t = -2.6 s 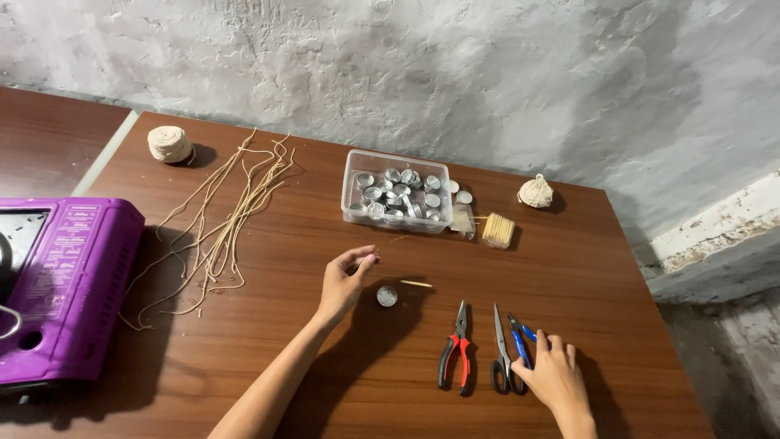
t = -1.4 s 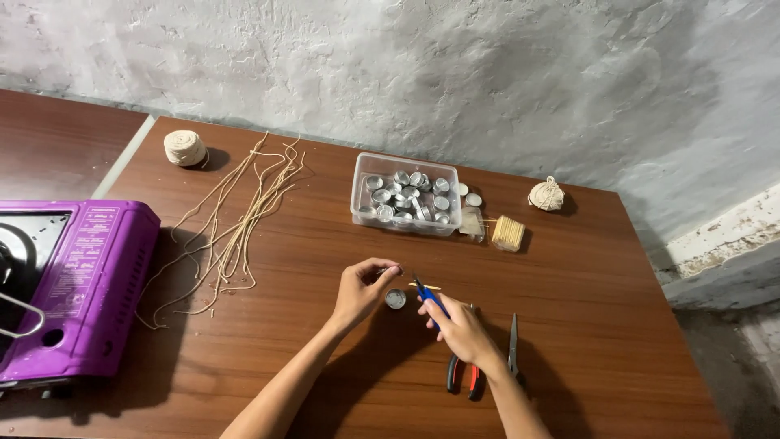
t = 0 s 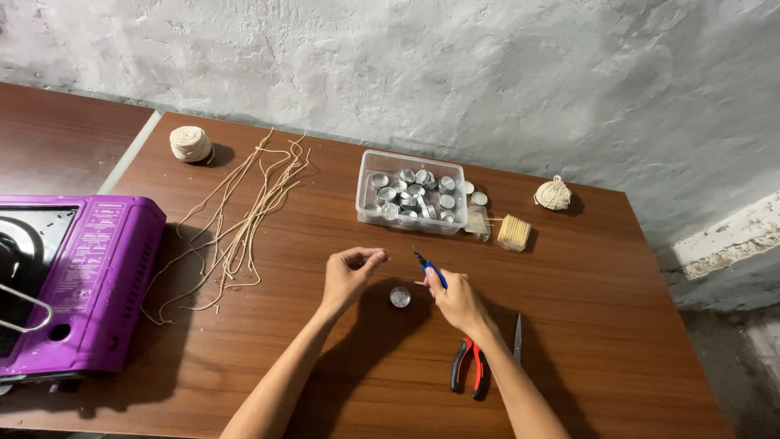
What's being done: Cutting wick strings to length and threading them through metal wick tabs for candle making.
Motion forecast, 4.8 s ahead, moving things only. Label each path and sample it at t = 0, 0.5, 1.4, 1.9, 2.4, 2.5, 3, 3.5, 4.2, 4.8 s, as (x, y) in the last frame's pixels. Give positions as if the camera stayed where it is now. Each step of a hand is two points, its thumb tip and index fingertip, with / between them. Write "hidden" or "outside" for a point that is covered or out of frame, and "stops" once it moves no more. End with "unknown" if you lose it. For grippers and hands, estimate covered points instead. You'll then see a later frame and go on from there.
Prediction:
blue-handled wire cutters: (430, 270) (433, 271) (454, 263) (468, 268) stops
thin copper wire: (392, 255) (379, 250) (376, 247) (395, 266) (388, 269) (387, 263) (383, 259) (352, 257) (349, 251) (343, 251)
left hand: (384, 255)/(384, 249) (376, 250)/(376, 246) (367, 248)/(370, 257) (388, 268)/(389, 264) (381, 265)/(379, 265) (382, 259)/(379, 259) (380, 255)/(380, 249) (341, 253)/(336, 252) (350, 245)/(337, 236) (362, 250)/(356, 242)
right hand: (429, 265)/(432, 292) (430, 275)/(442, 267) (451, 271)/(469, 258) (413, 272)/(414, 249) (396, 264)/(393, 256) (399, 261)/(396, 254) (396, 253)/(395, 245) (427, 262)/(427, 260) (419, 260)/(424, 256) (412, 262)/(418, 263)

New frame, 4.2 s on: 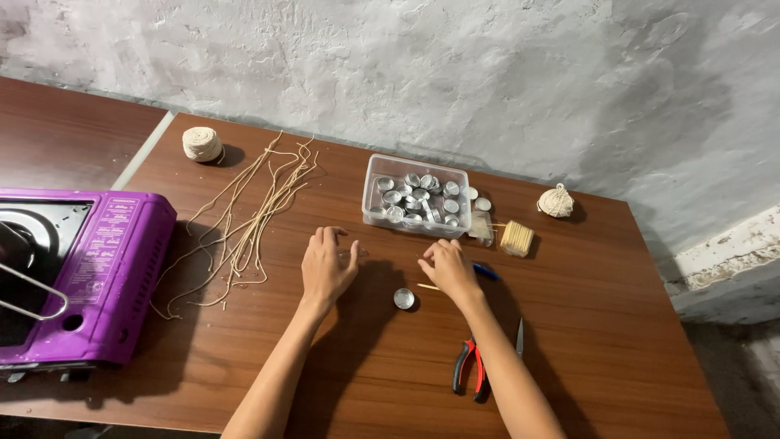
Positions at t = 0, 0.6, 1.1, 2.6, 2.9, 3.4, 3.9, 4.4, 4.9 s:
wooden toothpick wick holder: (428, 287) (428, 287) (428, 287) (415, 280) stops
left hand: (357, 247)/(343, 237) (368, 251)/(362, 243) (391, 257)/(391, 254) (412, 281)/(409, 268) (410, 281)/(397, 264) stops
right hand: (423, 263)/(428, 260) (417, 265)/(422, 266) (429, 281)/(428, 274) (417, 289)/(416, 278) (417, 286)/(414, 281) (416, 285)/(411, 276) (418, 284)/(411, 280) (424, 285)/(408, 278) (417, 285)/(412, 287)

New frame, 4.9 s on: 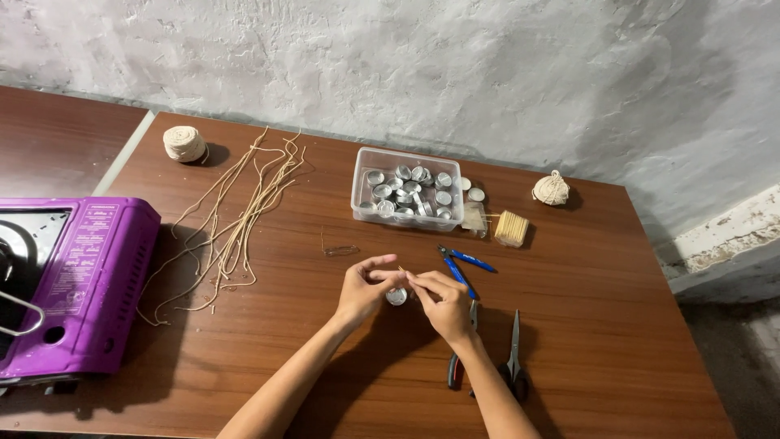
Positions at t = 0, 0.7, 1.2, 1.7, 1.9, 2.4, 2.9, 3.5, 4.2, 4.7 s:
wooden toothpick wick holder: (405, 273) (408, 274) (409, 275) (407, 288) (411, 283) (407, 282) (409, 277) (402, 295) (410, 280) (407, 289)
left hand: (404, 277)/(394, 257) (407, 279)/(391, 263) (403, 288)/(399, 275) (403, 282)/(402, 279) (410, 286)/(408, 284) (394, 284)/(387, 287) (404, 288)/(396, 290) (394, 298)/(389, 295) (407, 287)/(406, 284) (405, 290)/(400, 287)
right hand: (408, 281)/(403, 284) (410, 279)/(406, 273) (415, 280)/(410, 273) (410, 284)/(405, 286) (415, 279)/(412, 279) (418, 286)/(412, 287) (415, 280)/(411, 279) (409, 297)/(405, 298) (414, 282)/(411, 279) (408, 288)/(404, 287)

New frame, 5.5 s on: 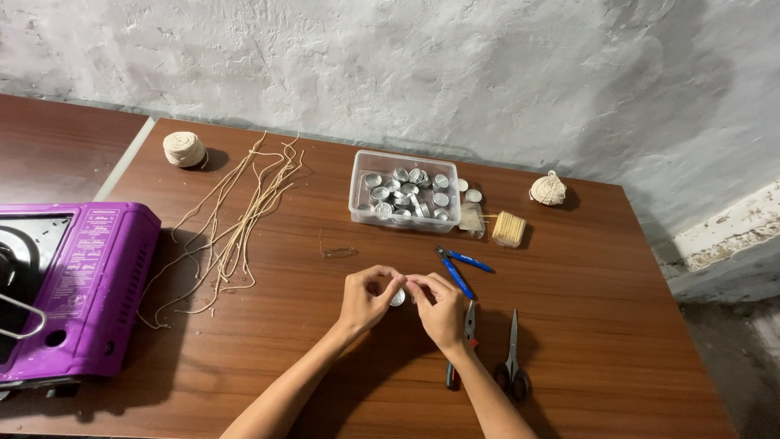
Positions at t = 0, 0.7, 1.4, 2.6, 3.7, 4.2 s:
wooden toothpick wick holder: (405, 280) (407, 278) (344, 322) (353, 322) stops
long wick string: hidden hidden (249, 218) (189, 171) (390, 212) (375, 230)
left hand: (403, 279)/(401, 277) (401, 279)/(401, 277) (271, 215)/(257, 203) (167, 133)/(171, 133) (359, 216)/(360, 213) (322, 225)/(324, 224)
right hand: (409, 281)/(405, 278) (405, 284)/(406, 277) (339, 332)/(341, 326) (422, 305)/(422, 295) (441, 224)/(442, 225) (452, 238)/(450, 237)

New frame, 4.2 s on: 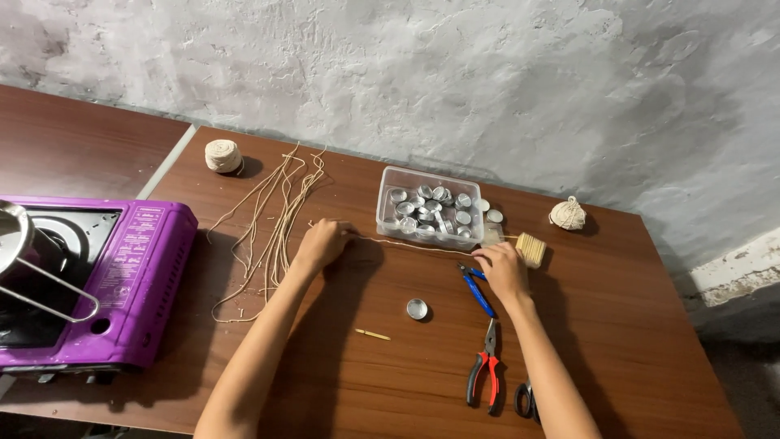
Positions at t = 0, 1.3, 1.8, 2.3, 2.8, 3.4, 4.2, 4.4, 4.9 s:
black-handled scissors: (526, 391) (526, 391) (526, 391) (526, 391) (539, 370) (546, 372) (522, 308) (502, 296) (485, 287)
thin copper wire: (363, 262) (367, 271) (363, 279) (359, 288) stops
left hand: (352, 236)/(353, 236) (361, 283)/(358, 274) (361, 301)/(357, 289) (437, 313)/(429, 286) (443, 276)/(441, 268) (478, 254)/(476, 265) (483, 252)/(484, 253) (482, 260)/(483, 261) (467, 263)/(461, 259)
right hand: (475, 257)/(474, 256) (489, 281)/(488, 278) (515, 324)/(519, 321) (515, 380)/(521, 374) (524, 392)/(540, 383) (533, 404)/(542, 394) (507, 342)/(492, 333) (484, 318)/(478, 315) (466, 314)/(468, 322)

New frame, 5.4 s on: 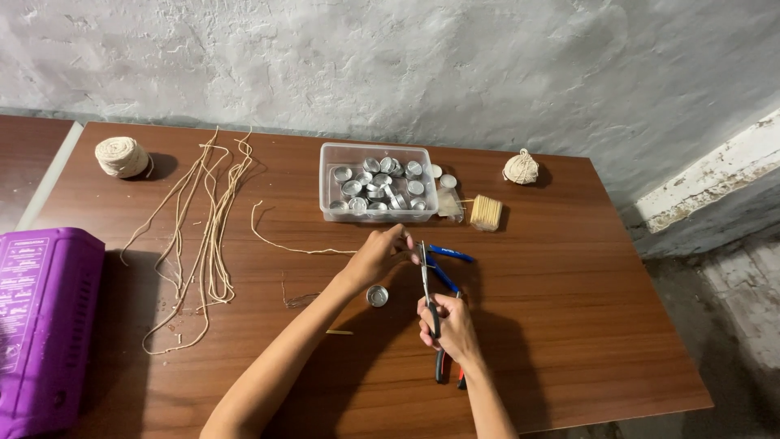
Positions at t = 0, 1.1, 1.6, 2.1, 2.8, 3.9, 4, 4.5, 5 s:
black-handled scissors: (428, 295) (510, 301) (484, 304) (503, 309) (523, 297) (500, 293) stops
wooden toothpick wick holder: (339, 332) (339, 332) (339, 332) (339, 332) (339, 332) (339, 332) (339, 332) (346, 309) (391, 272)
long wick string: (329, 251) (309, 241) (305, 252) stops
left hand: (418, 255)/(408, 249) (397, 240)/(402, 229) (394, 244)/(395, 230) (364, 261)/(365, 254) (301, 266)/(299, 259) (302, 304)/(296, 295) (319, 322)/(310, 305) (328, 315)/(328, 307) (380, 283)/(379, 276)
right hand: (420, 309)/(420, 319) (498, 323)/(509, 305) (485, 328)/(491, 303) (520, 327)/(489, 316) (520, 316)/(532, 297) (369, 236)/(373, 238) (369, 236)/(373, 239) (366, 254)/(367, 253) (399, 272)/(397, 269)

